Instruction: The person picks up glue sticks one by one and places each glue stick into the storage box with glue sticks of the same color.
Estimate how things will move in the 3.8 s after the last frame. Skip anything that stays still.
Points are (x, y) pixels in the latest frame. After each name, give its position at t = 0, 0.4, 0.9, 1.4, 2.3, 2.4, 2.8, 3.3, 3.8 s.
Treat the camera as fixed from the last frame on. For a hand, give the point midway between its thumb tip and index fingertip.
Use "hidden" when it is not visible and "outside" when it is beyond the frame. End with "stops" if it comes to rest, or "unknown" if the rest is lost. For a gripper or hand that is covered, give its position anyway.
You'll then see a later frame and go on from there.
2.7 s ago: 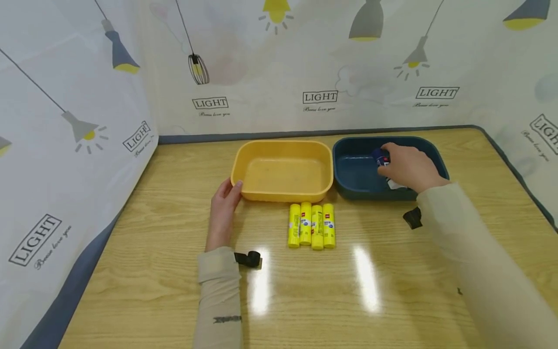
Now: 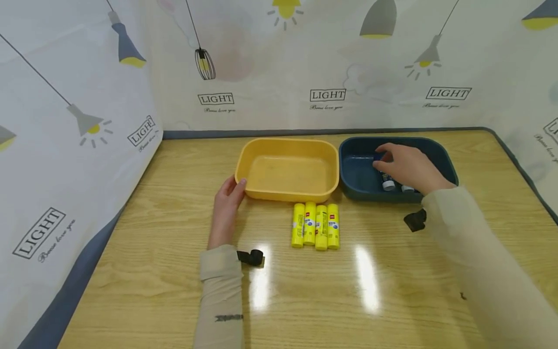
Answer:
right hand: (370, 159) (370, 167) (378, 175) (387, 178) (453, 167) (455, 169) (456, 175) (439, 176) (437, 176)

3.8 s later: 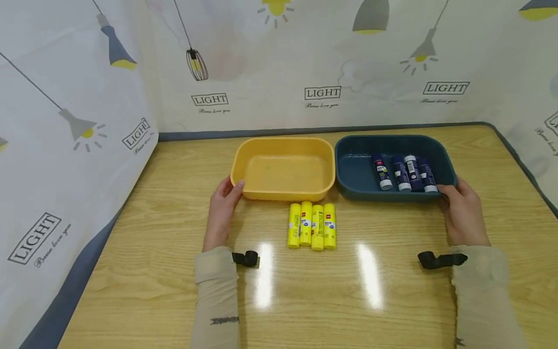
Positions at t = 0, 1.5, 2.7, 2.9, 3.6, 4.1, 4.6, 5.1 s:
yellow glue stick: (294, 226) (294, 226) (294, 226) (294, 225) (290, 225) (288, 226) (285, 223) (276, 204)
left hand: (241, 177) (277, 185) (294, 211) (295, 212) (294, 215) (295, 212) (293, 209) (285, 192)

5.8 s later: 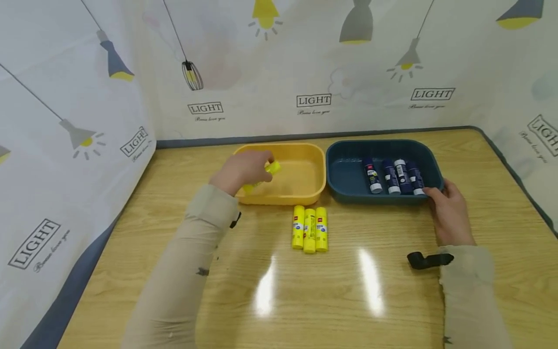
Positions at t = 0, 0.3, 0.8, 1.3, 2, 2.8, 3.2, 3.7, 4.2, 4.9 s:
yellow glue stick: (261, 177) (269, 180) (273, 193) stops
left hand: (274, 171) (280, 176) (278, 179) (279, 179) (283, 180) (289, 195) (289, 199) (296, 212) (296, 215) (293, 218)

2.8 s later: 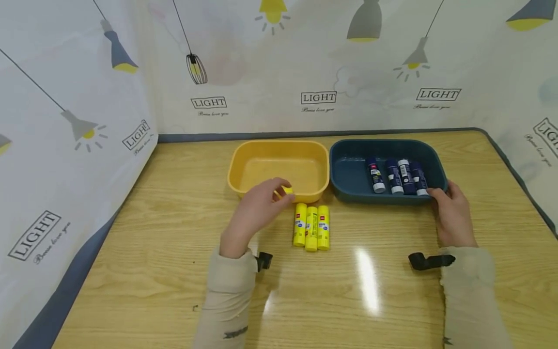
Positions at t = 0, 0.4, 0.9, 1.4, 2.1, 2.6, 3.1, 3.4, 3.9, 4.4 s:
yellow glue stick: (300, 225) (300, 225) (300, 225) (300, 224) (294, 223) (292, 223) (291, 224) (288, 222) (284, 206) (278, 178)
left hand: (293, 193) (293, 197) (299, 210) (299, 213) (296, 216) (295, 217) (296, 218) (294, 215) (288, 197) (284, 172)

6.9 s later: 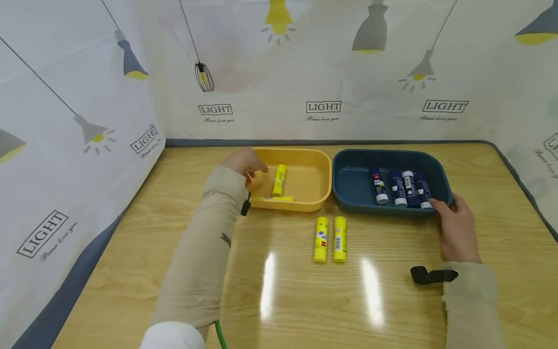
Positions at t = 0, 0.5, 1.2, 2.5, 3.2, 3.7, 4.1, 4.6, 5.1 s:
left hand: (264, 168) (272, 168) (286, 173) (291, 193) (321, 215) (323, 217) (322, 223) stops

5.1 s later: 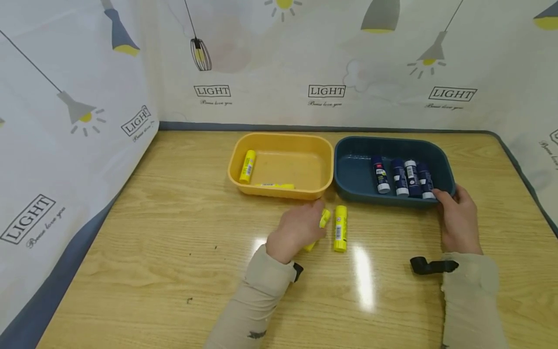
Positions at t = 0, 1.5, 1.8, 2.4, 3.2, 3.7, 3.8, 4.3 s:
yellow glue stick: (317, 230) (299, 225) (288, 220) (264, 196) (261, 163) (265, 158) (265, 158) (265, 163)
left hand: (322, 217) (309, 211) (299, 206) (278, 185) (276, 154) (277, 148) (277, 148) (274, 154)

